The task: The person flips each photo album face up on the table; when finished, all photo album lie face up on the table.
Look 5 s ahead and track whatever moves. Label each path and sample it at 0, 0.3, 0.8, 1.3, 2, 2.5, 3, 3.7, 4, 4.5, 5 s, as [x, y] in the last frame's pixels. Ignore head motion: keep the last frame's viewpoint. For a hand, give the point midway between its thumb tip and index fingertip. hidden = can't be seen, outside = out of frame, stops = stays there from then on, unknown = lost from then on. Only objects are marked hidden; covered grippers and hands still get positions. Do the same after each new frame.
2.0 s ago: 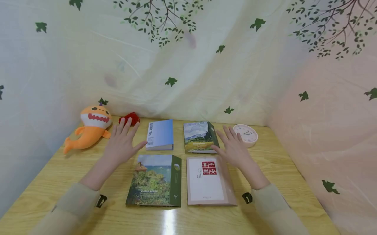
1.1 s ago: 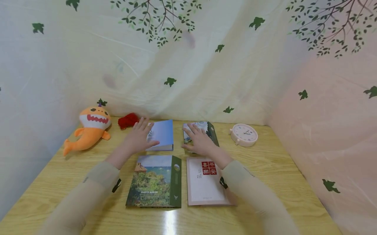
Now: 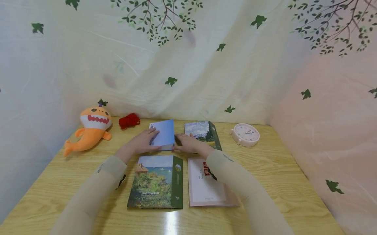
right hand: [173, 140] [173, 138] [173, 135] [172, 133] [169, 132] [172, 141] [170, 146] [170, 148] [170, 148] [180, 142] [202, 139]

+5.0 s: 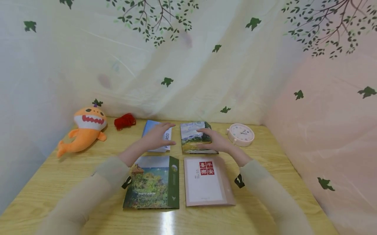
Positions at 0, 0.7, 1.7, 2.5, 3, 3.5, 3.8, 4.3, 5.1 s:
wheat field and cypress painting photo album: [198, 137] [198, 137] [198, 137] [198, 134] [197, 132] [197, 129] [202, 128] [201, 130] [199, 135]
left hand: [177, 133] [199, 140] [199, 145] [199, 143] [200, 136] [202, 132] [205, 128] [200, 128] [192, 136]
right hand: [199, 139] [214, 143] [211, 143] [210, 139] [210, 132] [209, 127] [208, 126] [201, 132] [205, 144]

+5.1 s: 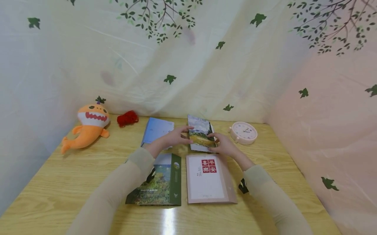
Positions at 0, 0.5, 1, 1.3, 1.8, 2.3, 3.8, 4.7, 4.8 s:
green coastal painting photo album: [154, 179] [154, 179] [154, 179] [154, 179] [154, 179] [154, 179] [157, 178] [165, 173] [167, 171]
left hand: [194, 134] [191, 140] [187, 143] [183, 146] [174, 154] [172, 158] [169, 153] [165, 148] [165, 146]
right hand: [208, 142] [208, 143] [207, 144] [205, 146] [191, 160] [179, 181] [173, 186] [172, 183] [172, 183]

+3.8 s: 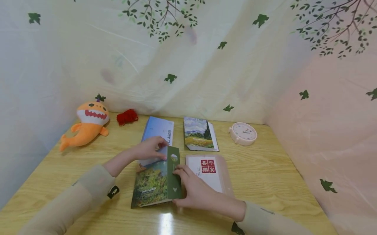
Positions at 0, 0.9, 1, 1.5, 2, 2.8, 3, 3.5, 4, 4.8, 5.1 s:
green coastal painting photo album: [157, 178] [164, 173] [167, 171] [167, 168] [160, 169] [152, 171] [150, 172] [151, 174] [156, 177] [155, 179] [152, 179]
left hand: [169, 152] [165, 147] [165, 146] [162, 144] [157, 144] [148, 146] [146, 146] [142, 151] [145, 156] [145, 159] [142, 161]
right hand: [173, 186] [172, 183] [172, 183] [170, 177] [163, 173] [159, 183] [160, 186] [161, 190] [165, 192] stops

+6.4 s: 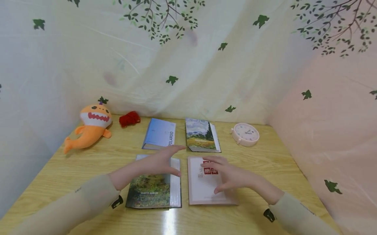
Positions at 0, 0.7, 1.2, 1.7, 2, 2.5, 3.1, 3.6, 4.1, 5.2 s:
pink photo album with red Chinese characters: [211, 180] [211, 180] [211, 180] [210, 180] [210, 179] [209, 174] [207, 170] [203, 168] [207, 165] [196, 170]
left hand: [186, 160] [203, 164] [206, 162] [208, 163] [207, 162] [203, 155] [199, 150] [196, 146] [199, 144] [190, 148]
right hand: [208, 179] [220, 189] [222, 191] [221, 190] [220, 188] [218, 178] [216, 171] [206, 176] [208, 179] [204, 186]

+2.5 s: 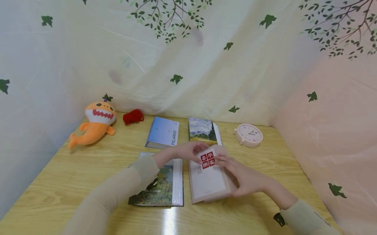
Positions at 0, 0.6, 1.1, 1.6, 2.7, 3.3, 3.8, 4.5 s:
pink photo album with red Chinese characters: [212, 174] [210, 170] [207, 167] [211, 165] [200, 169] [199, 172] [204, 175] [211, 177]
left hand: [206, 155] [202, 149] [199, 145] [203, 143] [193, 147] [191, 149] [193, 151] [195, 157]
right hand: [221, 178] [220, 171] [209, 176] [211, 179] [208, 185] [201, 188] stops

